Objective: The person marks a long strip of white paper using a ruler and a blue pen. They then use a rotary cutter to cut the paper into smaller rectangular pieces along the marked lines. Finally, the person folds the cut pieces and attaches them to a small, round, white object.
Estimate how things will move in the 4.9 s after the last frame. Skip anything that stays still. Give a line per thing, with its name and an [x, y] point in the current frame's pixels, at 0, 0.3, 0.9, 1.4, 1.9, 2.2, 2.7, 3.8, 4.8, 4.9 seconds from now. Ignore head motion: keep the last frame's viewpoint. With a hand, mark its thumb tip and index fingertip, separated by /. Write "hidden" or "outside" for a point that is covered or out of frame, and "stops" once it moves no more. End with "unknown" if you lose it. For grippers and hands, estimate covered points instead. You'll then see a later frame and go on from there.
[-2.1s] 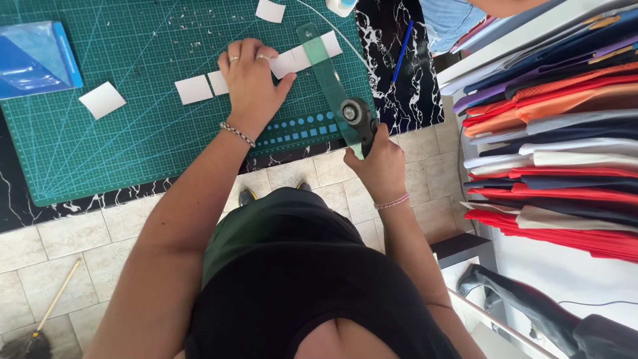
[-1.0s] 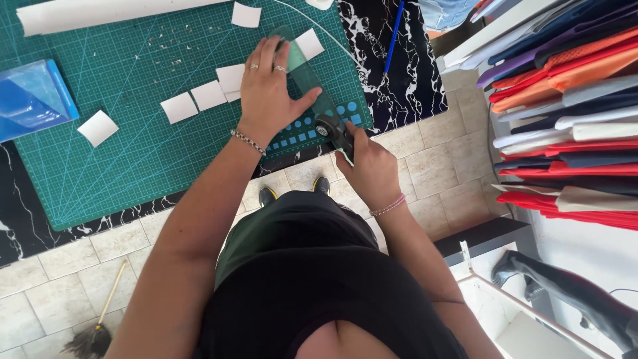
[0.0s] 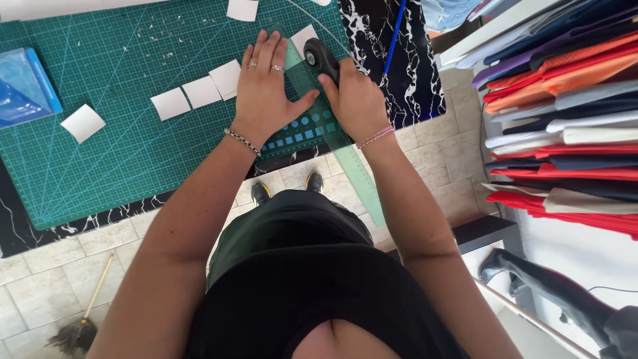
translucent green ruler: [328, 127] [332, 130] [329, 128] [323, 125] [322, 123] [321, 126] [322, 135] [327, 138] [221, 167] [179, 164]
black rotary cutter: [328, 66] [322, 67] [319, 68] [315, 65] [311, 58] [297, 32] [349, 33] [337, 42] stops
white paper offcut: [304, 38] [304, 38] [304, 38] [304, 38] [304, 38] [304, 38] [304, 38] [331, 47] [361, 8] [361, 8]
left hand: [317, 89]/[284, 40] [317, 90]/[283, 40] [317, 91]/[281, 41] [317, 91]/[281, 41] [317, 91]/[281, 40] [316, 92]/[279, 41] [316, 96]/[280, 61] [311, 91]/[285, 56] [216, 182]/[183, 150] [165, 185]/[130, 157]
right hand: [322, 77]/[342, 79] [320, 78]/[341, 79] [321, 82]/[338, 82] [320, 81]/[338, 79] [319, 73]/[336, 73] [306, 47]/[320, 45] [349, 48]/[365, 14] [332, 51]/[334, 38] [280, 169]/[269, 151] [253, 165]/[247, 141]

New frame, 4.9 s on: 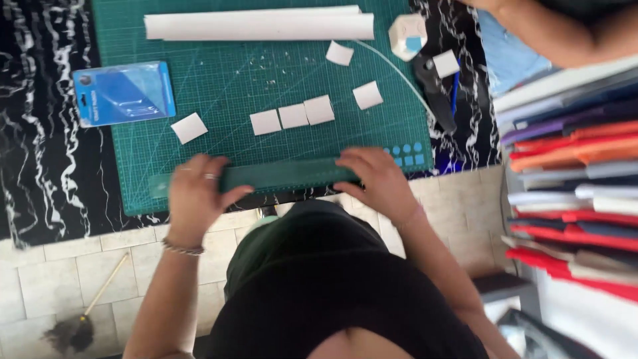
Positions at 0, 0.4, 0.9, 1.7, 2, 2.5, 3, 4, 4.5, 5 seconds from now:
translucent green ruler: [274, 175] [244, 168] stops
white corner punch with blue tab: [408, 36] [408, 36] [395, 36] [298, 45] [292, 45] [292, 51] [298, 45] [282, 55] [286, 46] [279, 55]
small white paper card: [340, 54] [340, 54] [338, 56] [271, 67] [271, 65] [269, 64] [257, 59] [262, 66] [252, 62] [254, 63]
left hand: [255, 191]/[231, 163] [234, 161]/[216, 136] [339, 65]/[327, 51] [273, 71]/[267, 77] [271, 65]/[271, 73] [268, 65]/[267, 72] [259, 62]/[248, 56] [263, 60]/[257, 63] [250, 56]/[245, 52] [252, 56]/[244, 64]
right hand: [336, 185]/[338, 163] [394, 55]/[432, 38] [375, 54]/[416, 24] [303, 52]/[306, 19] [302, 53]/[299, 22] [294, 66]/[299, 30] [304, 55]/[305, 31] [284, 73]/[291, 26] [290, 64]/[299, 18] [283, 71]/[289, 24]

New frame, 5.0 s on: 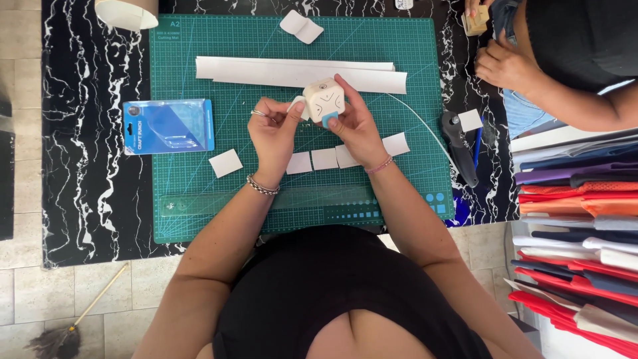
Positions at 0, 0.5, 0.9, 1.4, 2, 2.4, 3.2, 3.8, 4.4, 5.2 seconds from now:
white corner punch with blue tab: [324, 102] [332, 94] [329, 97] [327, 101] [384, 72] [391, 69] [336, 94] [337, 99] [347, 89] [336, 93]
small white paper card: [300, 108] [299, 107] [294, 102] [305, 107] [322, 43] [336, 38] stops
small white paper card: [299, 163] [299, 163] [299, 163] [299, 163] [299, 163] [299, 163] [302, 97] [312, 108] [311, 103] [306, 90]
left hand: [301, 102]/[291, 108] [302, 103]/[298, 93] [292, 97]/[283, 105] [309, 103]/[299, 104] [324, 35]/[319, 34] [290, 92]/[284, 80] [306, 99]/[297, 107] [320, 110]/[311, 115] [312, 106]/[306, 105] [309, 97]/[309, 102]
right hand: [326, 118]/[337, 75] [336, 112]/[349, 72] [331, 115]/[347, 74] [328, 116]/[342, 75] [384, 87]/[401, 62] [390, 85]/[403, 63] [345, 111]/[353, 74] [338, 116]/[350, 74] [349, 107]/[366, 63] [341, 108]/[352, 71]

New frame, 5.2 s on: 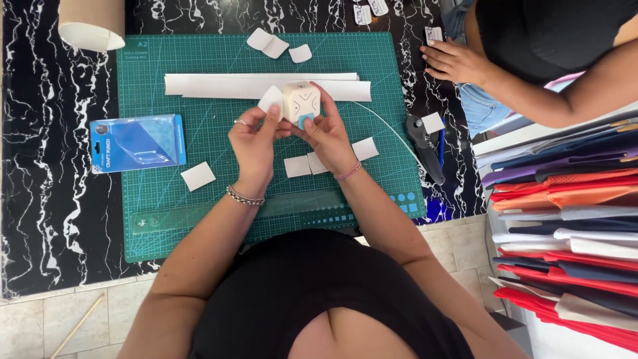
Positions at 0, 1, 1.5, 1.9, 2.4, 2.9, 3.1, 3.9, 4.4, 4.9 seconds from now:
white corner punch with blue tab: [301, 104] [306, 105] [311, 98] [303, 106] [310, 101] [312, 99] [311, 99] [308, 105] [307, 109] [355, 74]
small white paper card: [271, 102] [284, 117] [281, 115] [280, 117] [282, 114] [278, 113] [277, 113] [277, 115] [281, 122] [283, 87]
left hand: [274, 108]/[276, 113] [285, 117]/[284, 113] [283, 114]/[278, 132] [280, 118]/[278, 115] [281, 119]/[280, 117] [281, 112]/[277, 116] [281, 113]/[275, 117] [282, 110]/[277, 122] [285, 118]/[281, 120] [284, 85]/[284, 86]
right hand: [306, 117]/[315, 82] [308, 119]/[319, 82] [317, 116]/[325, 76] [309, 122]/[315, 79] [314, 113]/[321, 77] [318, 112]/[325, 74] [316, 112]/[323, 73] [317, 123]/[315, 81] [314, 122]/[312, 84] [355, 89]/[371, 60]

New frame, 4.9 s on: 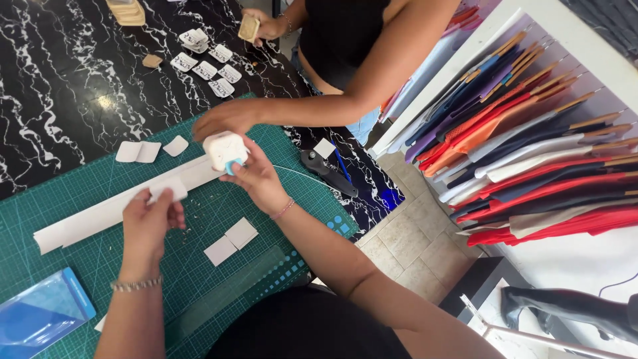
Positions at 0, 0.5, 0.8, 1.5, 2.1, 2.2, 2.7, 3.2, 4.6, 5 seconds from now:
white corner punch with blue tab: [226, 152] [232, 148] [223, 157] [196, 191] [192, 195] [193, 196] [206, 176] [196, 196] [193, 198] [199, 197]
small white paper card: [168, 189] [143, 142] stops
small white paper card: [220, 250] [220, 250] [217, 246] [162, 214] [170, 214] [171, 214] [164, 209] [177, 217] stops
left hand: [166, 189]/[169, 188] [207, 200]/[183, 186] [229, 249]/[219, 243] [162, 212]/[152, 218] [178, 210]/[169, 218] [181, 211]/[172, 219] [165, 209]/[167, 213] [179, 218]/[176, 226] [178, 218]/[178, 224] [181, 219]/[180, 222]
right hand: [231, 165]/[235, 133] [239, 160]/[244, 130] [231, 168]/[233, 137] [206, 203]/[200, 168] [201, 210]/[196, 173] [202, 210]/[196, 173] [213, 191]/[211, 157] [207, 208]/[196, 172] [206, 205]/[196, 172] [206, 207]/[200, 178]

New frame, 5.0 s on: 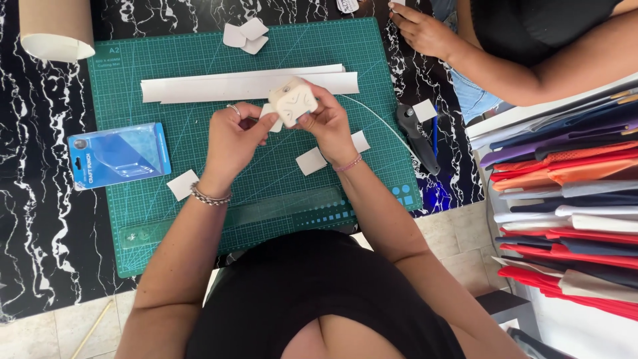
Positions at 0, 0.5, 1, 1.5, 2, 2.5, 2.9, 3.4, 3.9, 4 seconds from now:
white corner punch with blue tab: [294, 102] [305, 87] [289, 102] [329, 76] [338, 72] [322, 72] [314, 77] [293, 90] [287, 99] [289, 101]
small white paper card: [271, 117] [266, 106] [266, 115] [269, 113] [247, 47] stops
small white paper card: [311, 161] [311, 161] [311, 161] [311, 161] [311, 161] [306, 162] [291, 157] [261, 104] [266, 113] [267, 116]
small white paper card: hidden hidden hidden hidden hidden [307, 165] [302, 177] stops
left hand: [273, 116]/[270, 119] [267, 112]/[265, 119] [265, 122]/[263, 126] [269, 118]/[265, 120] [283, 92]/[257, 82] [309, 165]/[299, 159] [293, 156]/[280, 158] [263, 103]/[257, 113] [271, 111]/[264, 122] [273, 114]/[265, 124]
right hand: [297, 116]/[302, 83] [312, 103]/[315, 71] [295, 117]/[297, 78] [336, 90]/[332, 69] [344, 85]/[340, 74] [331, 87]/[330, 67] [325, 89]/[322, 67] [306, 104]/[303, 77] [295, 114]/[295, 79] [295, 116]/[297, 82]

